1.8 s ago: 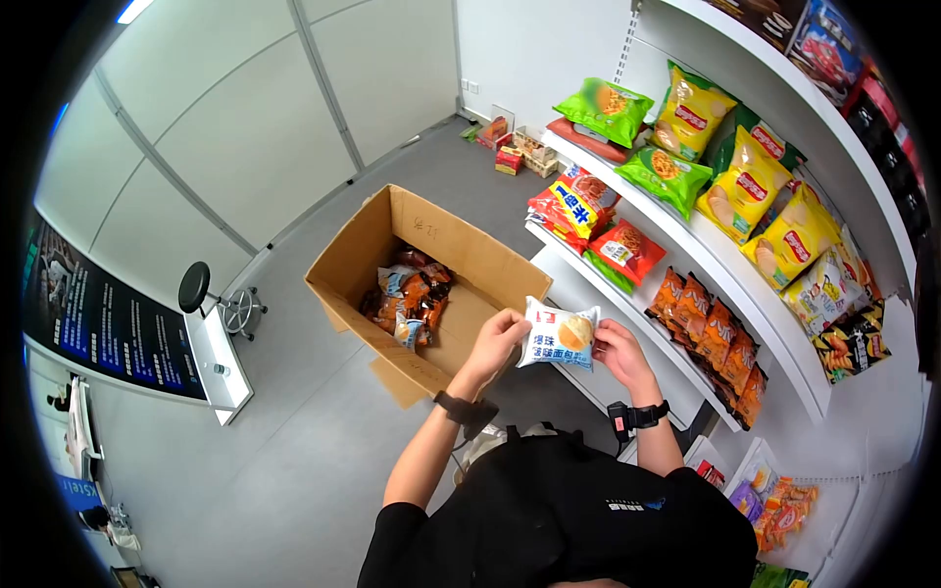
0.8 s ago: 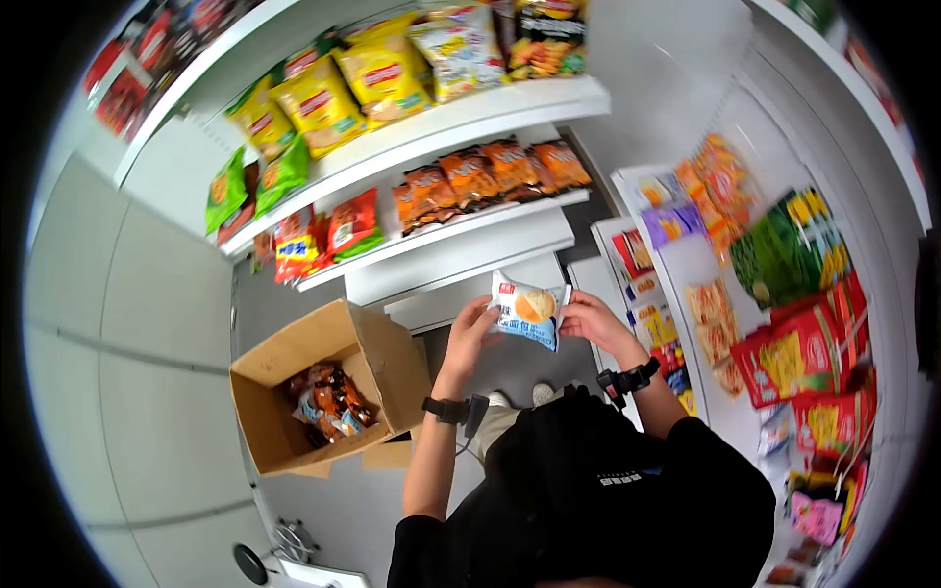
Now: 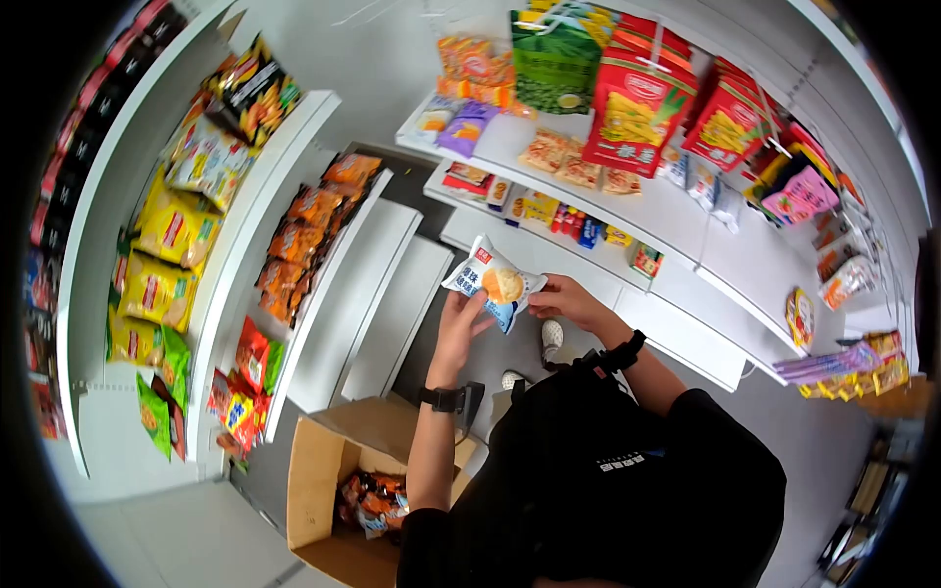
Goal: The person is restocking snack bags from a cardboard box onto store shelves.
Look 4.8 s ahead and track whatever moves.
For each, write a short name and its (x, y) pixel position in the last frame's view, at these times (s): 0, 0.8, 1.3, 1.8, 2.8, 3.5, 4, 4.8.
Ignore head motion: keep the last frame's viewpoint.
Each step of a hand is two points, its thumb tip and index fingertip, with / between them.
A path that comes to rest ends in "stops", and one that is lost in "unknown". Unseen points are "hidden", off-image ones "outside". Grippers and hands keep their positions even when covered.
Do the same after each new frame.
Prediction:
white and blue bread packet: (494, 282) (631, 250) (702, 235) (767, 252) (752, 223) (752, 223) (752, 223) hidden
left hand: (481, 293)/(480, 281) (617, 260)/(611, 254) (615, 245)/(604, 237) (649, 229)/(640, 222) (639, 250)/(623, 243) (520, 348)/(519, 335) (381, 449)/(386, 438) (369, 494)/(373, 487)
right hand: (532, 297)/(526, 291) (638, 262)/(626, 258) (707, 251)/(698, 249) (765, 261)/(760, 263) (760, 244)/(754, 247) (706, 295)/(697, 297) (551, 291)/(545, 295) (387, 295)/(389, 301)

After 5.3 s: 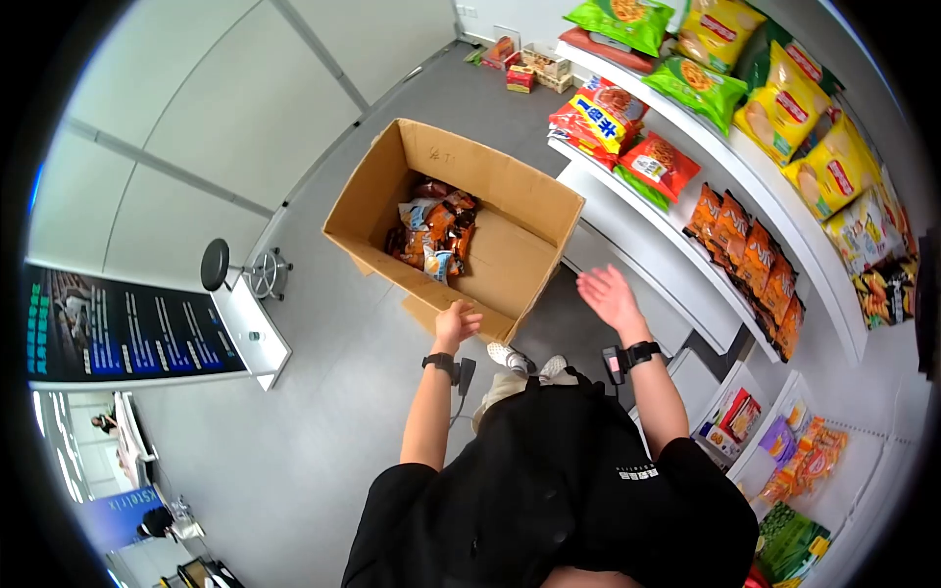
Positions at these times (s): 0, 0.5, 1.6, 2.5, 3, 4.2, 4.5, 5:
white and blue bread packet: (437, 263) (437, 263) (437, 263) (437, 263) (432, 263) (422, 218) (417, 209) (429, 201)
left hand: (459, 302)/(472, 306) (405, 276)/(420, 279) (390, 276)/(405, 278) (387, 264)/(400, 275) (389, 266)/(400, 277) (388, 270)/(403, 279) (386, 271)/(402, 279) (395, 258)/(402, 278)
right hand: (610, 265)/(593, 271) (555, 237)/(551, 259) (451, 211)/(470, 229) (445, 240)/(451, 245) (443, 256)/(447, 256) (442, 215)/(444, 216) (447, 204)/(450, 205) (469, 197)/(470, 199)

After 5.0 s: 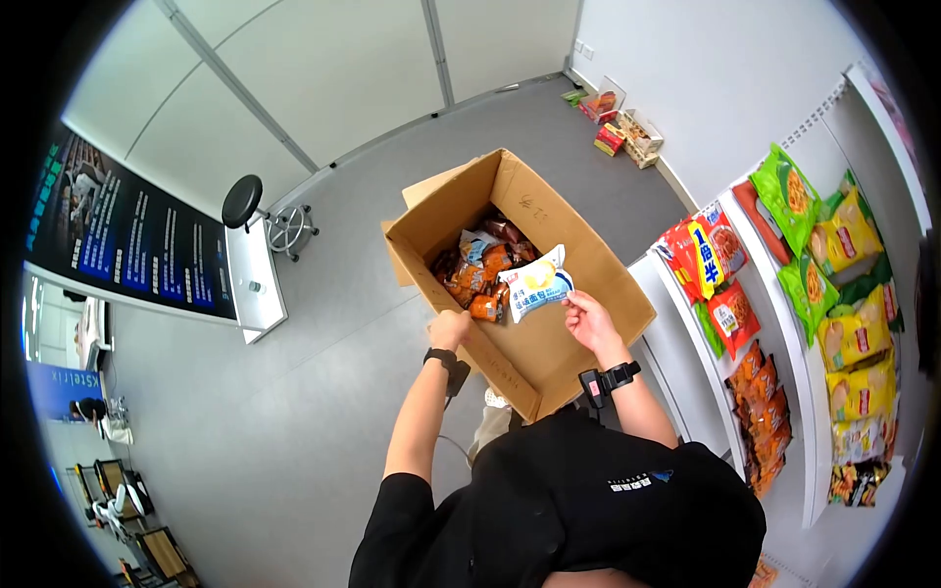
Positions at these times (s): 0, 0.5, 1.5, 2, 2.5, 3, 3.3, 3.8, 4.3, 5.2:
white and blue bread packet: (537, 284) (529, 304) (617, 406) (647, 514) (622, 563) (545, 583) outside outside outside outside
left hand: (465, 312)/(464, 334) (503, 297)/(515, 296) (596, 394)/(599, 390) (631, 502)/(634, 490) (619, 552)/(621, 541) (550, 569)/(552, 564) outside outside outside outside
right hand: (573, 293)/(572, 294) (569, 320)/(570, 321) (648, 427)/(640, 419) (654, 532)/(653, 523) (629, 579)/(631, 568) outside outside outside outside outside

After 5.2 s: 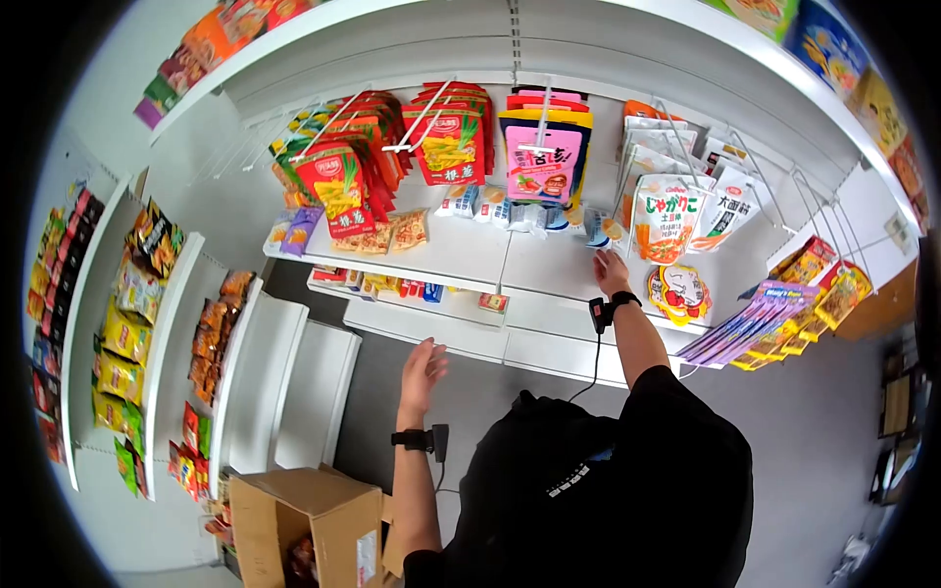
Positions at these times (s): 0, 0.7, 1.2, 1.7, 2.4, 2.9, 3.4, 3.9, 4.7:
open cardboard box: (306, 529) (306, 529) (306, 529) (306, 529) (306, 529) (306, 529) (306, 529) (312, 543) (324, 545)
left hand: (427, 346)/(433, 341) (410, 371)/(419, 366) (376, 408)/(386, 402) (335, 467)/(344, 458) (292, 513)/(301, 508) (296, 541)/(303, 536) (295, 570)/(298, 566) outside (297, 575)/(306, 572)
right hand: (607, 250)/(608, 247) (591, 257)/(591, 256) (546, 282)/(540, 283) (445, 329)/(443, 325) (317, 377)/(317, 379) (278, 410)/(278, 414) (250, 461)/(253, 466) (245, 497)/(258, 484) (243, 529)/(239, 521)

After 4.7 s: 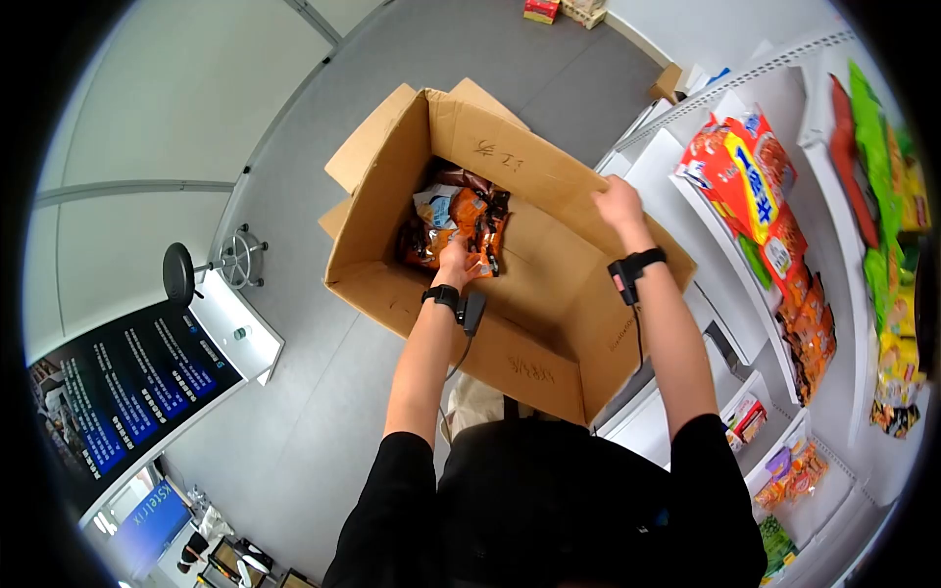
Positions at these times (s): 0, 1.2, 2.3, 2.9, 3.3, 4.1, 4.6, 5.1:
white and blue bread packet: (437, 204) (442, 203) (471, 248) (503, 320) (538, 354) (671, 471) (666, 523) (663, 550)
left hand: (465, 232)/(467, 242) (441, 214)/(440, 221) (471, 271)/(478, 283) (466, 284)/(466, 276) (505, 305)/(509, 310) (649, 457)/(639, 458) (668, 511)/(659, 511) (670, 548)/(660, 547)
right hand: (593, 195)/(605, 182) (597, 195)/(604, 185) (558, 270)/(556, 250) (542, 345)/(547, 344) (592, 373)/(595, 374) (692, 505)/(689, 502) (644, 557)/(649, 543) (634, 568)/(636, 564)

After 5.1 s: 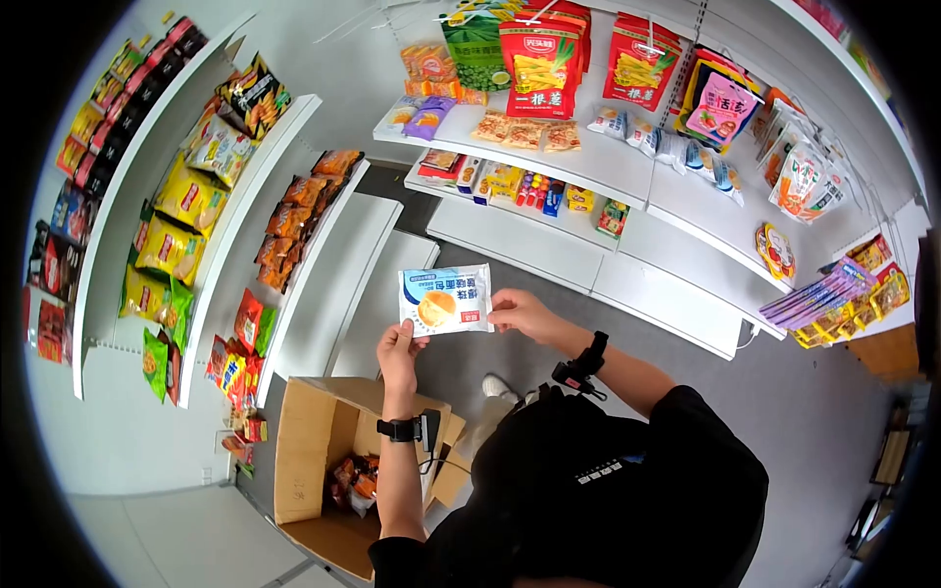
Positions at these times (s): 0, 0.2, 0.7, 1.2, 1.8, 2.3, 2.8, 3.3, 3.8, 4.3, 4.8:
white and blue bread packet: (445, 300) (466, 280) (507, 240) (583, 196) (605, 157) (604, 154) (604, 154) (604, 154) (604, 154) (604, 154) hidden
left hand: (407, 322)/(413, 333) (422, 293)/(427, 302) (467, 222)/(473, 229) (470, 196)/(478, 200) (483, 184)/(487, 189) (500, 183)/(504, 188) (470, 213)/(476, 217) (391, 319)/(402, 316) (353, 471)/(358, 468) (362, 486)/(370, 478) (365, 485)/(375, 478)
right hand: (490, 318)/(489, 314) (505, 300)/(506, 299) (527, 251)/(527, 250) (595, 210)/(591, 212) (609, 163)/(609, 167) (614, 159)/(610, 168) (614, 171)/(607, 182) (518, 203)/(515, 213) (418, 296)/(420, 308) (366, 349)/(371, 358) (318, 389)/(328, 397)

